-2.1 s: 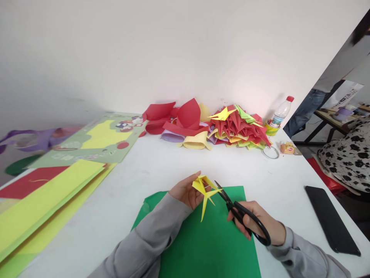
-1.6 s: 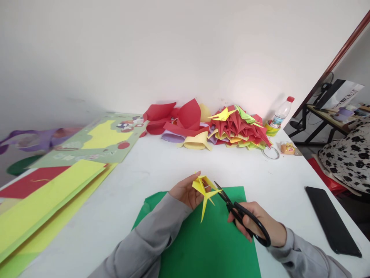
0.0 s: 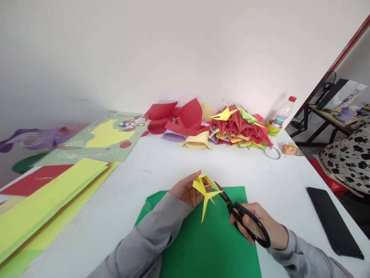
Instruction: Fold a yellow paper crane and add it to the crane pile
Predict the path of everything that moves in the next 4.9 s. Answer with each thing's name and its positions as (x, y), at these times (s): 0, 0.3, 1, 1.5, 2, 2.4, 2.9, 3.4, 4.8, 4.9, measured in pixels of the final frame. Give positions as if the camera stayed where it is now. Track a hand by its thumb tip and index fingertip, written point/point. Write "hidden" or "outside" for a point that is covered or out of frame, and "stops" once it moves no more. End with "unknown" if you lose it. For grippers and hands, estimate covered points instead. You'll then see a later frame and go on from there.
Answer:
yellow folded paper figure: (204, 189) (204, 189) (203, 190) (203, 190) (203, 190) (203, 191) (203, 191) (203, 191) (208, 194) (213, 201)
black scissors: (234, 208) (234, 209) (233, 209) (234, 210) (234, 211) (233, 211) (234, 211) (233, 211) (247, 197) (247, 195)
left hand: (201, 174)/(207, 178) (201, 174)/(207, 178) (201, 174)/(206, 178) (200, 174)/(207, 178) (200, 174)/(206, 178) (200, 174)/(205, 179) (200, 173)/(206, 178) (200, 174)/(206, 178) (204, 175)/(209, 181) (210, 180)/(215, 187)
right hand: (241, 217)/(231, 227) (241, 217)/(232, 227) (242, 219)/(230, 227) (242, 220)/(230, 229) (240, 218)/(231, 229) (240, 219)/(232, 230) (240, 219)/(232, 230) (238, 219)/(233, 230) (230, 216)/(237, 210) (229, 213)/(234, 207)

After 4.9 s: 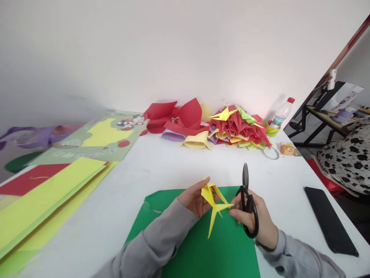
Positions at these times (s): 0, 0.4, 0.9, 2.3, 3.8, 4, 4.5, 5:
yellow folded paper figure: (212, 201) (214, 204) (214, 209) (215, 204) (201, 171) (206, 173) (208, 173) (209, 173)
black scissors: (246, 195) (250, 194) (248, 192) (243, 194) (235, 211) (231, 214) stops
left hand: (209, 180)/(214, 186) (213, 182)/(217, 189) (218, 185)/(218, 194) (215, 183)/(218, 193) (191, 168)/(201, 167) (195, 171)/(205, 169) (197, 172)/(206, 170) (198, 173)/(207, 170)
right hand: (228, 212)/(233, 207) (230, 207)/(236, 202) (231, 205)/(237, 201) (228, 212)/(233, 203) (246, 214)/(229, 236) (242, 221)/(227, 238) (242, 216)/(228, 234) (242, 216)/(227, 234)

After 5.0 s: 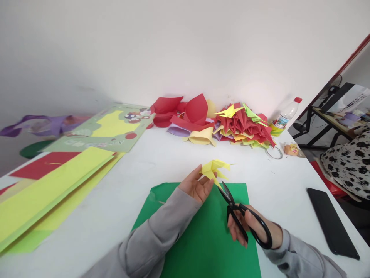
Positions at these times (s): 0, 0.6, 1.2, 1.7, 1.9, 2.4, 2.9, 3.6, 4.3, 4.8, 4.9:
right hand: (245, 211)/(229, 228) (243, 209)/(231, 224) (245, 211)/(235, 224) (244, 211)/(236, 225) stops

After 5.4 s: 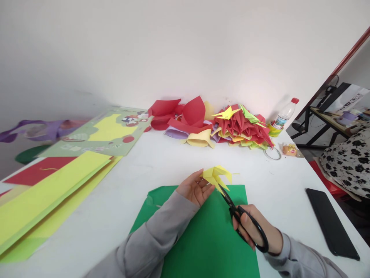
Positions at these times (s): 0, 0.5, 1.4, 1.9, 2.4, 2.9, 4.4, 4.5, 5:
yellow folded paper figure: (215, 176) (215, 176) (215, 176) (214, 175) (208, 170) (201, 172) (221, 187) (224, 191) (224, 193)
black scissors: (236, 212) (236, 212) (237, 213) (237, 212) (239, 212) (252, 190) (257, 174) (256, 174) (259, 175)
left hand: (204, 173)/(213, 170) (204, 173)/(212, 170) (204, 172)/(212, 169) (202, 171)/(209, 167) (196, 166)/(203, 164) (193, 166)/(198, 166) (211, 175)/(213, 175) (215, 180)/(218, 179) (221, 188)/(223, 182)
right hand: (241, 214)/(235, 230) (242, 214)/(236, 230) (240, 216)/(236, 230) (237, 219)/(237, 227) (241, 228)/(240, 227) (242, 189)/(253, 196) (258, 180)/(263, 177) (259, 179)/(262, 177) (236, 202)/(230, 191)

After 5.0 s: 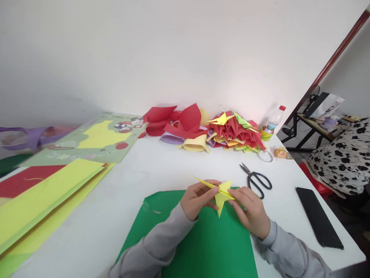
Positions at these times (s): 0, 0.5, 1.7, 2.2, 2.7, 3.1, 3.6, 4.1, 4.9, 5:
yellow folded paper figure: (221, 194) (223, 198) (231, 205) (225, 199) (226, 200) (226, 199) (224, 207) stops
left hand: (218, 189)/(220, 184) (224, 200)/(219, 193) (220, 198)/(223, 188) (219, 189)/(217, 189) (227, 211)/(225, 196) (215, 188)/(213, 182) (218, 205)/(220, 209) (219, 205)/(224, 210) (198, 192)/(199, 193) (199, 186)/(200, 186)
right hand: (233, 202)/(226, 191) (234, 204)/(226, 191) (232, 199)/(228, 214) (238, 207)/(234, 201) (232, 203)/(231, 199) (231, 199)/(230, 199) (223, 208)/(223, 206) (231, 208)/(230, 203) (229, 204)/(229, 212) (228, 204)/(229, 204)

